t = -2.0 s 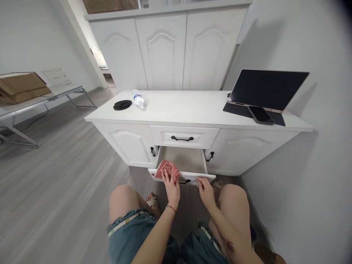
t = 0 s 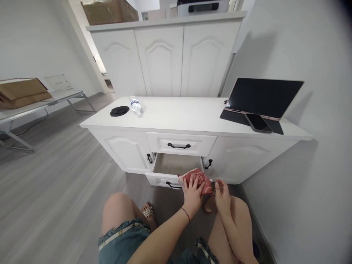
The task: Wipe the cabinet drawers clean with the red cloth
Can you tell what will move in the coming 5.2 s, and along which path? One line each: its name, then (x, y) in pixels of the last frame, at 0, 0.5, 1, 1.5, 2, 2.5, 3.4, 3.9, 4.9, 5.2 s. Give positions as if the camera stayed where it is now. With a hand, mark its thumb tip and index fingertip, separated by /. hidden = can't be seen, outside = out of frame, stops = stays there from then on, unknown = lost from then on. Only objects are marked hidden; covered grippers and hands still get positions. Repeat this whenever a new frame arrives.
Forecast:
red patterned cloth: (197, 180) (198, 185) (173, 181) (154, 179) (159, 181) (172, 182) (198, 184) (196, 182) (149, 179) (137, 178)
left hand: (205, 193)/(206, 182) (197, 195)/(202, 189) (172, 189)/(179, 182) (153, 187)/(160, 179) (162, 189)/(160, 180) unknown
right hand: (217, 184)/(217, 179) (215, 182)/(213, 178) (210, 181)/(208, 178) (210, 181)/(208, 177) (209, 180)/(208, 176) (209, 179)/(208, 176) (212, 177)/(208, 176) (215, 176)/(209, 177) (202, 182)/(205, 177) (177, 189)/(176, 183)

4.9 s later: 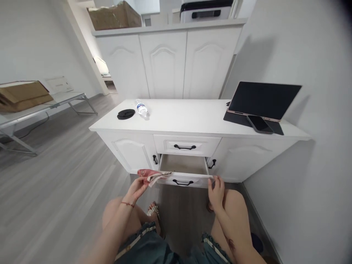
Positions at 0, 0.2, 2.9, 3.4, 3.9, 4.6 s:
red patterned cloth: (158, 179) (147, 179) (165, 168) (164, 170) (165, 171) (158, 172)
white drawer with black handle: (183, 171) (183, 172) (183, 161) stops
right hand: (209, 181)/(210, 176) (184, 188)/(182, 182) unknown

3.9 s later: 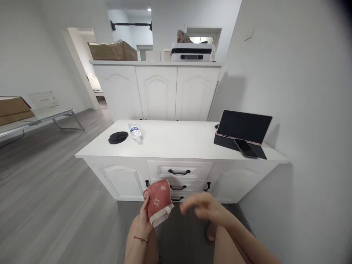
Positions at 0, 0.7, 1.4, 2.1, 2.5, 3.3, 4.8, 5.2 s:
red patterned cloth: (159, 202) (152, 205) (143, 203) (158, 178) (172, 179) (195, 189) (192, 170) (188, 170)
white drawer with black handle: (179, 170) (181, 172) (183, 182) (185, 192) (184, 196) (179, 200) (182, 197) (181, 197)
left hand: (152, 195)/(155, 191) (142, 198)/(150, 193) (125, 200)/(128, 188) (150, 170)/(156, 166) (178, 173)/(182, 173) (194, 206)/(201, 200) (193, 180)/(199, 170) unknown
right hand: (188, 194)/(182, 191) (179, 179)/(178, 178) (180, 198)/(179, 198) (181, 216)/(180, 216) (182, 225)/(180, 224) stops

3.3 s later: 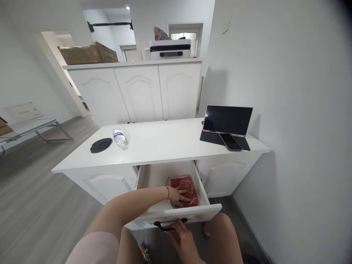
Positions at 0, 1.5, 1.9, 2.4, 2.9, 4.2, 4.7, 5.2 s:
red patterned cloth: (185, 191) (182, 171) (178, 171) (172, 171) (159, 172) (162, 196) (174, 198) (188, 197)
left hand: (184, 208)/(191, 201) (183, 181)/(189, 169) unknown

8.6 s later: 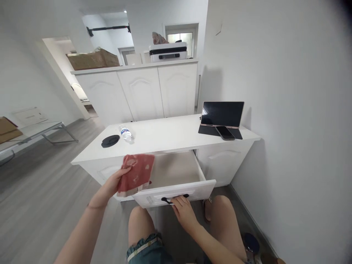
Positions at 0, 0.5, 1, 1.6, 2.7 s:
red patterned cloth: (136, 173) (145, 188) (164, 187) (199, 187) (173, 200)
left hand: (133, 168)/(137, 166) (159, 195)/(153, 182) (177, 195)/(173, 182) (210, 203)/(211, 189) (174, 213)/(181, 199)
right hand: (174, 206)/(170, 203) (176, 208)/(170, 204) (197, 218)/(191, 213) (222, 214)/(218, 208) (203, 187)/(200, 177)

